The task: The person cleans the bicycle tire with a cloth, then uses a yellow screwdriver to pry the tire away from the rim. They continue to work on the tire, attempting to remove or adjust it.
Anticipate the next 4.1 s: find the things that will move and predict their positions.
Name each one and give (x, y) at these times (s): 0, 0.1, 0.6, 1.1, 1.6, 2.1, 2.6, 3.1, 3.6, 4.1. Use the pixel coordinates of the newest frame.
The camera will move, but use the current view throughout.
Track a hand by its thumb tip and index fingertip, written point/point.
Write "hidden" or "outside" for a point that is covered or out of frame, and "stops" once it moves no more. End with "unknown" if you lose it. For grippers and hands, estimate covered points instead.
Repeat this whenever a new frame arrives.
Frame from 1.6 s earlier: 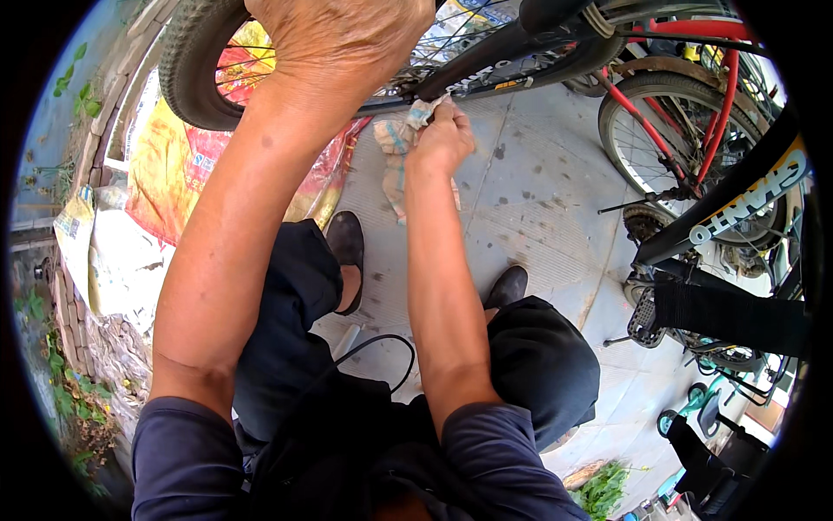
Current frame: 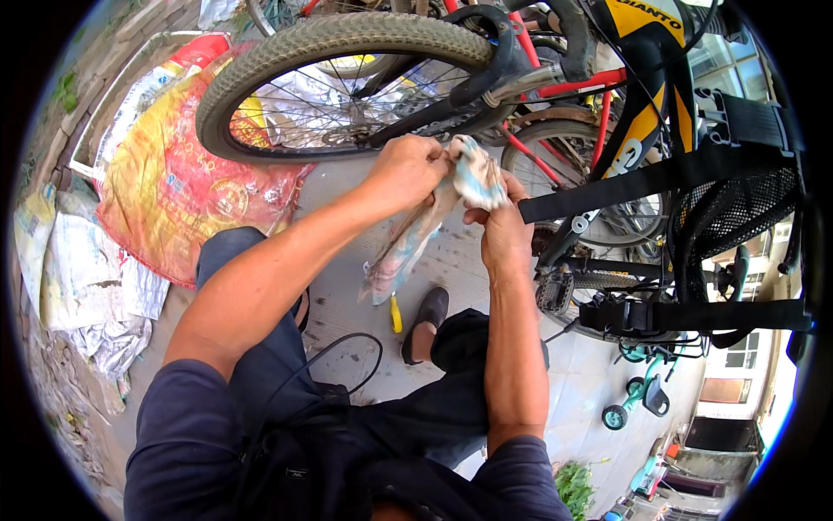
dirty plaid cloth: (436, 211) (425, 198) (450, 161) (430, 165) (422, 164) (439, 166) (425, 160) (438, 146) (418, 141) (426, 158)
left hand: (447, 164)/(444, 174) (445, 162)/(442, 170) (423, 127)/(426, 112) (358, 47)/outside (354, 51)/(347, 11) (351, 48)/(345, 3) (354, 51)/(346, 10) (354, 51)/(346, 9) (349, 55)/(338, 14) (344, 55)/(338, 11)
right hand: (488, 172)/(476, 170) (463, 166)/(455, 157) (470, 138)/(478, 123) (467, 137)/(468, 134) (472, 131)/(473, 119) (471, 132)/(479, 116) (469, 130)/(474, 115) (485, 105)/(502, 82) (466, 107)/(494, 85) (462, 114)/(485, 90)

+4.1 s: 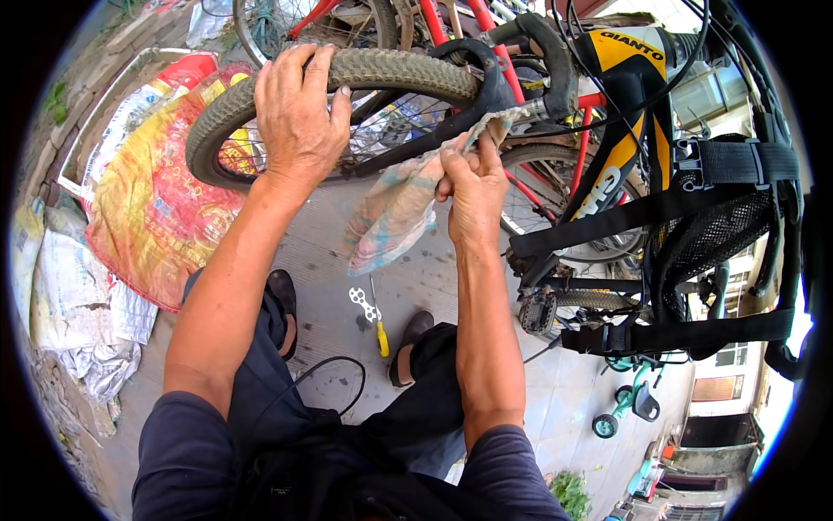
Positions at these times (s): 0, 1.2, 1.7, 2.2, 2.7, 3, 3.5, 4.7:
dirty plaid cloth: (414, 193) (459, 183) (452, 188) (437, 184) (443, 180) (429, 184) (447, 209) (530, 157)
right hand: (449, 150)/(471, 124) (494, 153)/(500, 127) (521, 163)/(512, 133) (501, 166)/(493, 144) (495, 161)/(497, 142) (477, 155)/(484, 127) (517, 165)/(516, 148) (596, 100)/(589, 85)

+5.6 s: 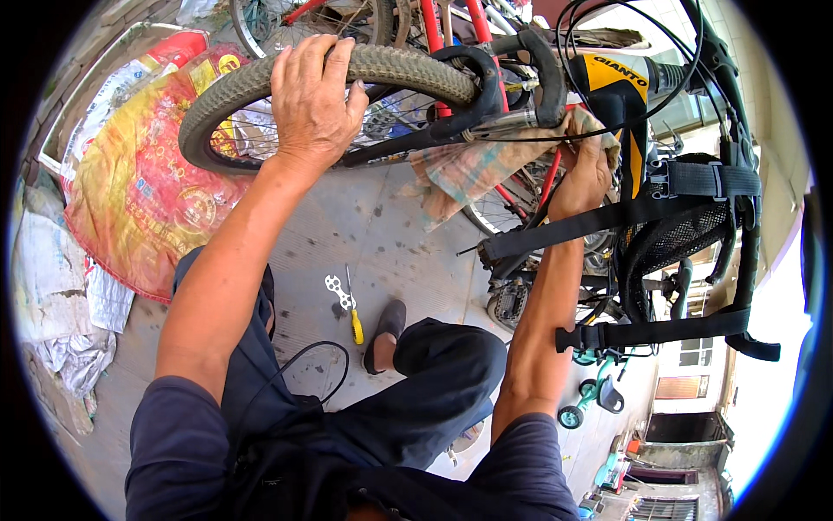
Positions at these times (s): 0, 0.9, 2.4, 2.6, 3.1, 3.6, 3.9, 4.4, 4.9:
dirty plaid cloth: (492, 163) (481, 182) (462, 161) (452, 163) (463, 156) (459, 139) (465, 130) (476, 158) (449, 138)
right hand: (594, 134)/(577, 118) (552, 184)/(552, 169) (535, 101)/(537, 76) (495, 123)/(524, 97) (510, 138)/(511, 111) (539, 84)/(543, 80) (526, 64)/(529, 57) (527, 143)/(525, 121) (500, 118)/(495, 99)

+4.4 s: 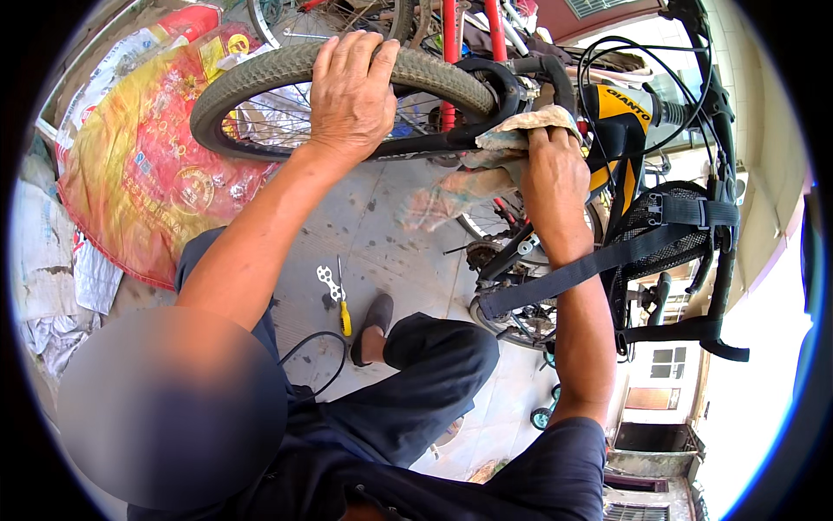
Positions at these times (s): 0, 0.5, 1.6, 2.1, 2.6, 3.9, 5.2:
dirty plaid cloth: (492, 167) (468, 146) (398, 304) (395, 280) stops
yellow-handled screwdriver: (344, 303) (344, 303) (344, 303) (344, 303) (345, 304) (506, 202) (423, 14)
left hand: (382, 84)/(395, 43) (383, 84)/(396, 44) (417, 135)/(441, 106) (437, 147)/(449, 138) (440, 160)/(443, 151) (464, 188)/(494, 164) (441, 8)/(434, 12)
right hand: (536, 157)/(536, 137) (513, 132)/(512, 114) (385, 312)/(387, 310) (353, 309)/(357, 305) (342, 319)/(347, 320) (520, 176)/(490, 187) (556, 122)/(541, 104)

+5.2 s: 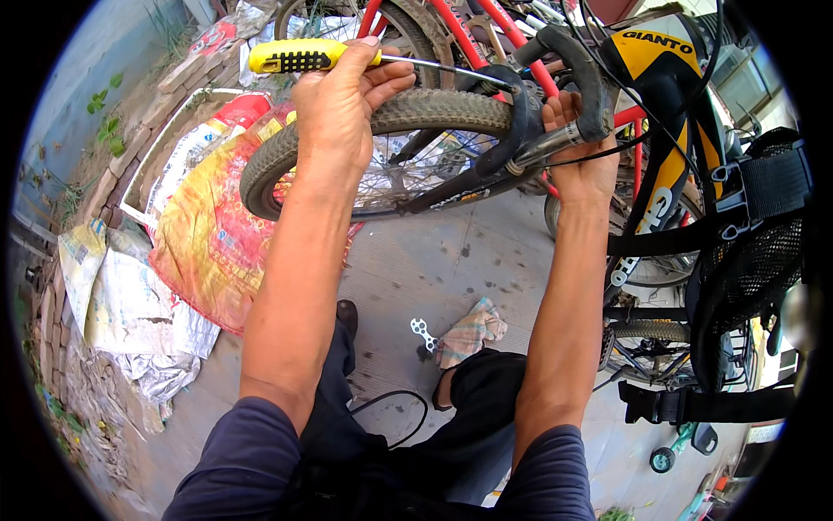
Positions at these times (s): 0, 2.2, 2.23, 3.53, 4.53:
left hand: (371, 42)/(378, 47) (368, 48)/(376, 52) (368, 48)/(376, 52) (369, 47)/(377, 51) (292, 12)/(286, 16)
right hand: (604, 110)/(578, 94) (594, 105)/(571, 90) (594, 105)/(571, 90) (417, 112)/(431, 65) (546, 110)/(557, 96)

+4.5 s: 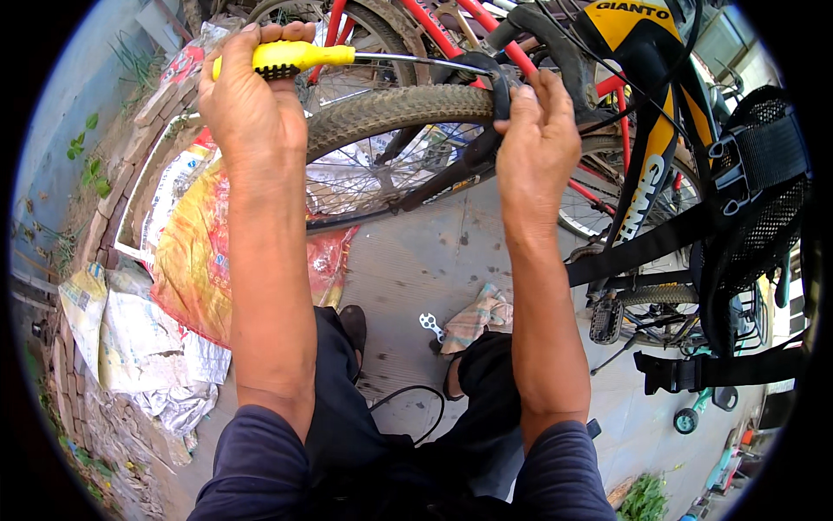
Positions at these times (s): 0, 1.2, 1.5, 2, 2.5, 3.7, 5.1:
yellow-handled screwdriver: (341, 55) (337, 57) (337, 59) (338, 73) (342, 72) (338, 63) (341, 59)
left hand: (252, 30)/(247, 34) (252, 33)/(263, 60) (259, 40)/(266, 57) (266, 56)/(273, 72) (262, 65)/(272, 63) (255, 37)/(256, 59) (244, 43)/(255, 43)
right hand: (525, 92)/(535, 75) (499, 100)/(513, 82) (498, 101)/(512, 82) (494, 100)/(510, 79) (494, 100)/(506, 80) (488, 105)/(510, 83) (481, 107)/(508, 83)

